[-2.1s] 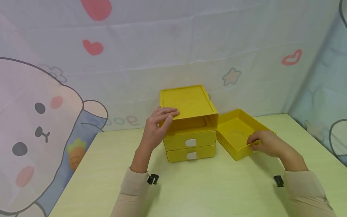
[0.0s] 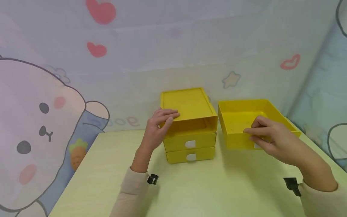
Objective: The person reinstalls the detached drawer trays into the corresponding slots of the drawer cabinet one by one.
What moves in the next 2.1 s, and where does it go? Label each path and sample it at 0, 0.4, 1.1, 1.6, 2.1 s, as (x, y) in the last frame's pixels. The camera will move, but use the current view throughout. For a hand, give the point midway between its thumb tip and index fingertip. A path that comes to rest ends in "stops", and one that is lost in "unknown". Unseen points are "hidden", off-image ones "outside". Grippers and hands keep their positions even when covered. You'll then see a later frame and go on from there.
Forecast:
yellow drawer tray: hidden (259, 130) (266, 142) (267, 151) (251, 154)

